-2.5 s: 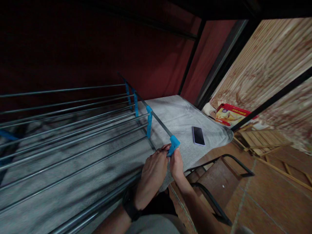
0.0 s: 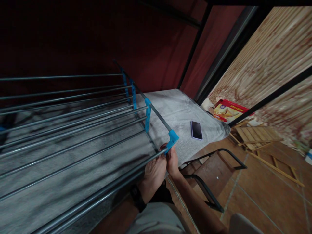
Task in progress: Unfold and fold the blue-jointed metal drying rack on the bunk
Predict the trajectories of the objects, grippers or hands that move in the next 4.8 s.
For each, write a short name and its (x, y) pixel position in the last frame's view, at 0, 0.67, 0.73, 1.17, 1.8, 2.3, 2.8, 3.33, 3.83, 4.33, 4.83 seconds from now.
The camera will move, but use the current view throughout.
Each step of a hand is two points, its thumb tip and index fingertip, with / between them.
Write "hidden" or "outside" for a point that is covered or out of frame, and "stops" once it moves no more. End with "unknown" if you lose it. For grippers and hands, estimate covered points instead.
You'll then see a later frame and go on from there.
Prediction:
metal drying rack with blue joints: (85, 124) (86, 124) (86, 124) (86, 123) (88, 123) (88, 124) (84, 124) (76, 129) stops
right hand: (174, 145)/(163, 149) (171, 143)/(164, 149) (171, 143)/(165, 149) (172, 143)/(163, 149) (171, 142)/(162, 150) (171, 143)/(160, 148) (168, 142)/(162, 149) (169, 140)/(167, 147) (166, 142)/(165, 149) stops

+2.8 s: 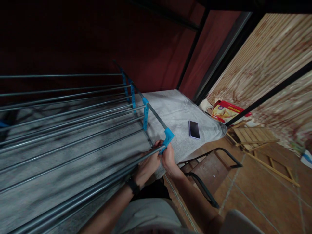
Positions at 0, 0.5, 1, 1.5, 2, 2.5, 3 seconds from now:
metal drying rack with blue joints: (85, 121) (78, 126) (78, 127) (78, 128) (79, 127) (74, 128) (73, 127)
left hand: (159, 154)/(161, 148) (159, 154)/(162, 144) (157, 153)/(161, 150) (159, 154)/(161, 147) (159, 153)/(162, 147) (151, 162)/(156, 155) (157, 151)/(161, 145)

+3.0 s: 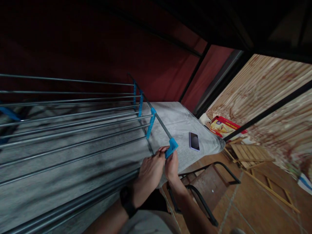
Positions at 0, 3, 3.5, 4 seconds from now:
metal drying rack with blue joints: (92, 127) (64, 151) (69, 148) (52, 166)
right hand: (168, 151)/(164, 151) (172, 142)/(160, 147) (181, 141)/(166, 145) unknown

